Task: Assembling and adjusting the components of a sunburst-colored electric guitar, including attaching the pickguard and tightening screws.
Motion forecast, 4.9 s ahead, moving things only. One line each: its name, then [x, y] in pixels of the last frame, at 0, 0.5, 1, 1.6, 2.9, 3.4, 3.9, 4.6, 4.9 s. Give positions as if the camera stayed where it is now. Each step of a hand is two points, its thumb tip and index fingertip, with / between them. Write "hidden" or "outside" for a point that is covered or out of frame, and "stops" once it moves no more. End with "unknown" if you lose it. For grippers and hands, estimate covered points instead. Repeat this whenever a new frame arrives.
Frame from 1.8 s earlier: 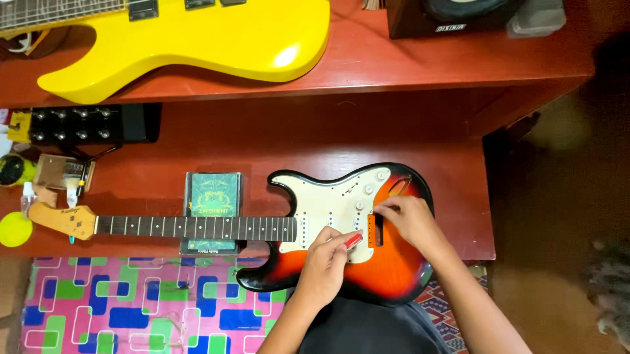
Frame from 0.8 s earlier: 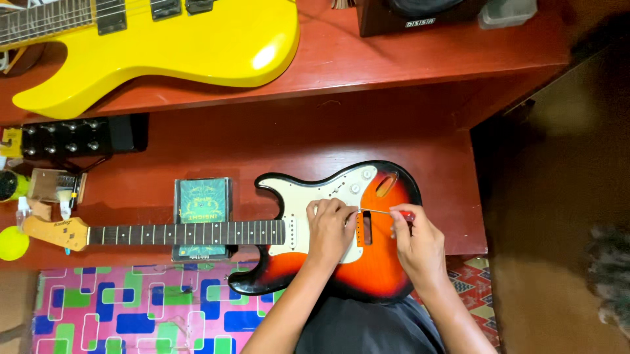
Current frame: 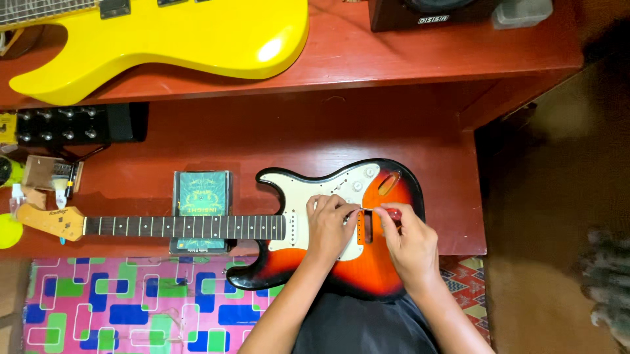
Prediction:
red-handled screwdriver: [387, 212] [384, 211] [380, 205] [385, 204] [388, 200] [381, 209] [330, 215] [189, 201] [190, 202]
left hand: [356, 212]/[358, 210] [345, 204]/[360, 196] [391, 205]/[394, 191] [387, 211]/[391, 196] [388, 206]/[393, 196] [386, 215]/[391, 199] [316, 217]/[333, 202] [195, 205]/[197, 197] [193, 201]/[198, 198]
right hand: [378, 212]/[382, 209] [372, 206]/[393, 217] [385, 216]/[380, 215] [389, 203]/[395, 210] [381, 206]/[386, 209] [385, 216]/[383, 213] [330, 232]/[341, 214] [205, 203]/[206, 204] [203, 205]/[205, 205]

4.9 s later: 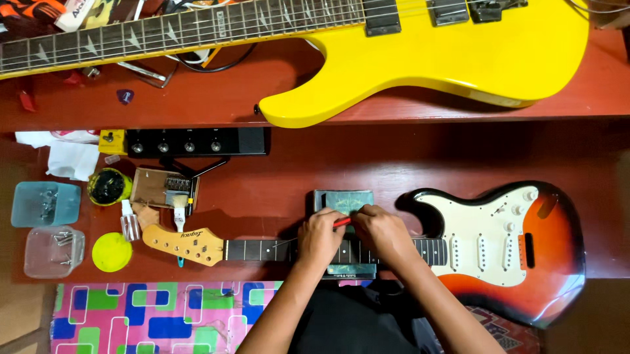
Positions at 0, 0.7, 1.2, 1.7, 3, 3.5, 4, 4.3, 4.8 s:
red-handled screwdriver: [338, 224] [343, 224] [342, 226] [347, 232] [572, 219] [553, 213] [559, 214] [563, 199] [556, 202]
left hand: [341, 224]/[346, 220] [347, 223]/[354, 220] [350, 225]/[354, 222] [356, 229]/[362, 221] [491, 213]/[489, 203] [483, 212]/[489, 209] [595, 215]/[598, 206] [579, 202]/[587, 190] [581, 208]/[581, 196]
right hand: [355, 228]/[359, 229] [379, 229]/[385, 223] [494, 212]/[492, 209] [490, 210]/[491, 206] [581, 220]/[562, 215] [555, 212]/[544, 211] [532, 213]/[532, 218] [542, 205]/[545, 207] [539, 200]/[543, 200]

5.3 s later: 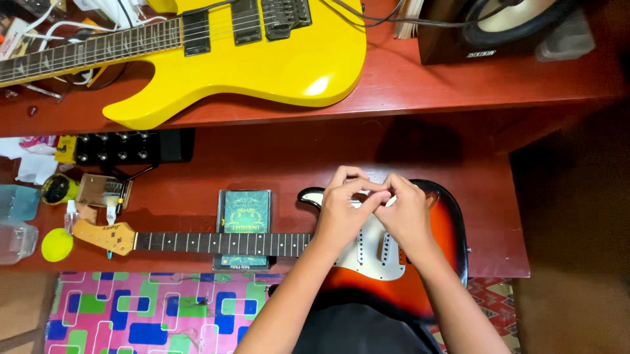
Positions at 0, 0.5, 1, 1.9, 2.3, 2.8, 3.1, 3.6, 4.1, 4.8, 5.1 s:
red-handled screwdriver: [380, 194] [381, 197] [377, 199] [392, 205] [389, 231] [403, 237] [406, 232] [343, 231] [337, 232] [328, 230] [325, 228]
left hand: [381, 191]/[382, 183] [381, 193]/[384, 183] [382, 198]/[382, 191] [240, 215]/[245, 207] [250, 211]/[252, 213] [318, 229]/[321, 228] [321, 230]/[325, 229] [317, 230]/[322, 229] [315, 230]/[320, 228] [313, 231]/[316, 216] [325, 233]/[328, 218]
right hand: [383, 192]/[386, 195] [380, 197]/[384, 197] [373, 204]/[372, 199] [392, 197]/[396, 217] [389, 222]/[396, 241] [400, 232]/[407, 244] [402, 227]/[412, 242] [337, 230]/[343, 230] [331, 229]/[339, 229] [333, 229]/[341, 240] [324, 236]/[329, 228]

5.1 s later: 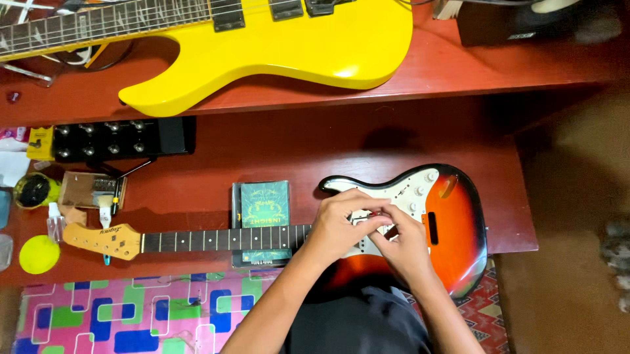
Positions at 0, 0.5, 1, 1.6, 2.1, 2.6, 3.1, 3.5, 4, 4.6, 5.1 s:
red-handled screwdriver: [377, 214] [382, 207] [383, 202] [386, 203] [379, 205] [365, 221] [309, 250] [281, 284] [142, 276] [52, 299] outside
left hand: [387, 219]/[390, 203] [384, 205]/[386, 195] [383, 204]/[383, 194] [392, 207]/[395, 193] [389, 208]/[393, 193] [370, 224]/[377, 204] [319, 249]/[324, 235] [295, 281]/[294, 272] [150, 280]/[149, 277] [57, 305]/[50, 304] outside
right hand: [369, 222]/[375, 214] [383, 214]/[376, 212] [379, 206]/[376, 207] [386, 209]/[386, 210] [379, 220]/[379, 214] [371, 233]/[372, 233] [342, 311]/[343, 306] [346, 304]/[346, 283] [162, 302]/[168, 285] [75, 317]/[67, 302] outside

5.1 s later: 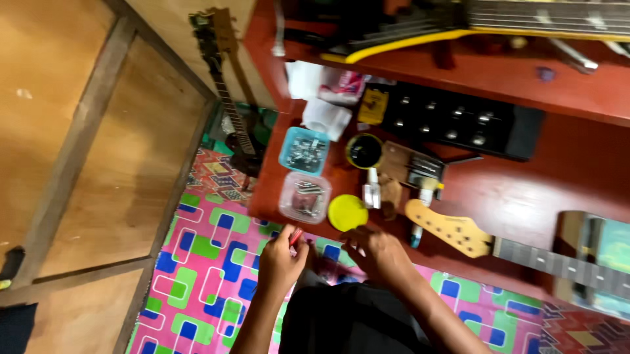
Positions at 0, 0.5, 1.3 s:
red-handled screwdriver: [293, 238] [273, 227] [274, 222]
left hand: [302, 242]/[298, 241] [284, 228]/[285, 215] [282, 224]/[283, 214]
right hand: [345, 246]/[340, 242] [312, 213]/[317, 216] [316, 215]/[318, 215]

